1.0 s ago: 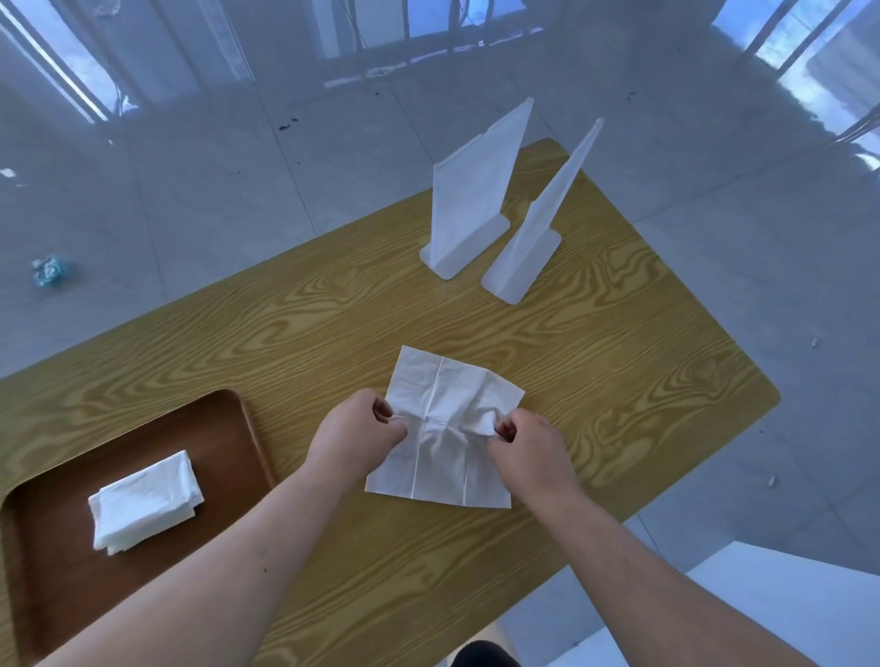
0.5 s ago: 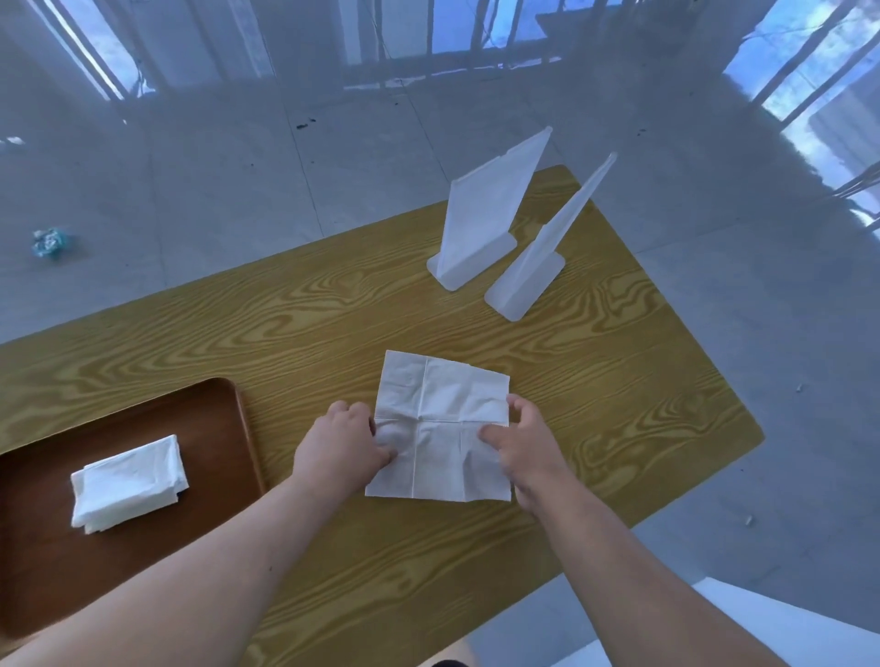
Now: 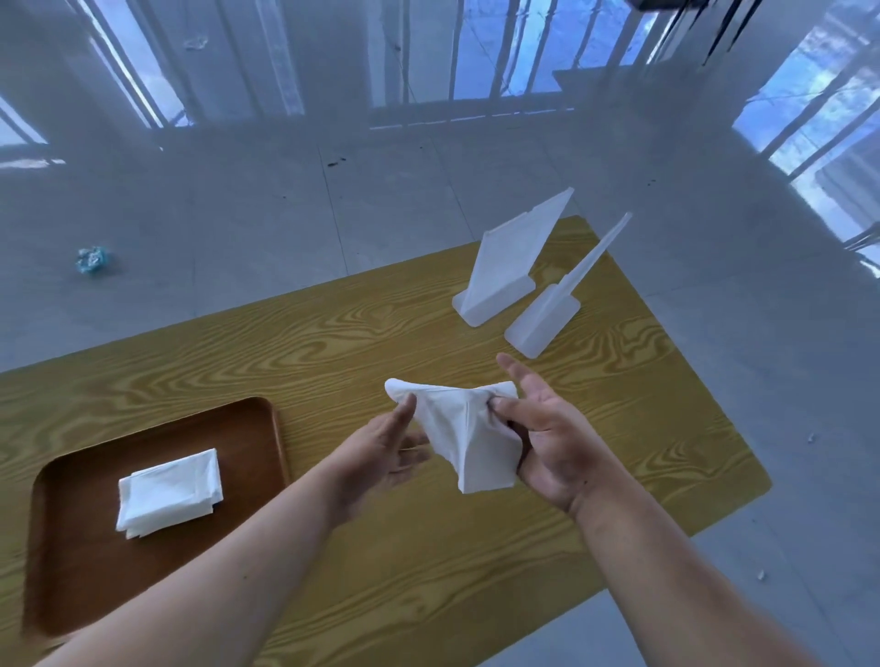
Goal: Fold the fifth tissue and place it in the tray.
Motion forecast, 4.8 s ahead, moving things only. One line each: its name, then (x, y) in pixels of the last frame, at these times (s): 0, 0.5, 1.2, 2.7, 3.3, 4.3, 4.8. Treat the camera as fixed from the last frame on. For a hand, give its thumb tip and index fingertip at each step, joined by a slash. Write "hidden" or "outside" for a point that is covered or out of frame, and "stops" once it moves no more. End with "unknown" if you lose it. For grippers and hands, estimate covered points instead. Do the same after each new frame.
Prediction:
white paper tissue: (465, 429) (380, 404) (255, 381) (294, 398) (301, 420) (296, 412) (287, 400)
left hand: (419, 390)/(433, 414) (318, 368)/(328, 367) (138, 344)/(149, 307) (230, 332)/(182, 301) (279, 409)/(272, 363) (275, 402)/(268, 396) (259, 374)/(284, 373)
right hand: (488, 407)/(497, 359) (448, 384)/(449, 334) (337, 331)/(336, 279) (334, 417)/(346, 367) (316, 401)/(338, 360) (321, 392)/(315, 392) (309, 381)/(305, 381)

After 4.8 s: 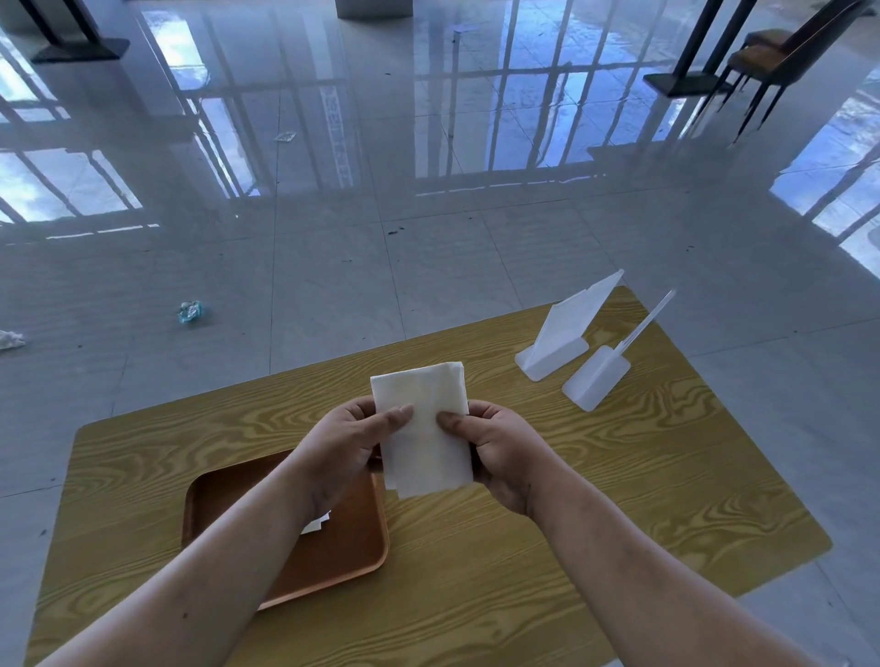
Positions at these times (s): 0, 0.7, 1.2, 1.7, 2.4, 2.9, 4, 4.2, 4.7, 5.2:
white paper tissue: (422, 429) (415, 433) (341, 431) (276, 498) (282, 510) (290, 515) (289, 517) (285, 515) (278, 497) (289, 503)
left hand: (410, 408)/(419, 409) (368, 382)/(405, 417) (323, 430)/(314, 429) (249, 503)/(239, 518) (268, 520)/(240, 493) (290, 538)/(276, 493) (289, 537)/(279, 480) (290, 537)/(268, 484) (258, 519)/(247, 490) (279, 538)/(283, 526)
right hand: (437, 416)/(431, 416) (446, 395)/(427, 417) (372, 434)/(371, 429) (309, 493)/(317, 498) (295, 510)/(317, 473) (309, 521)/(302, 491) (305, 540)/(291, 485) (302, 532)/(291, 477) (306, 490)/(311, 457) (305, 529)/(304, 521)

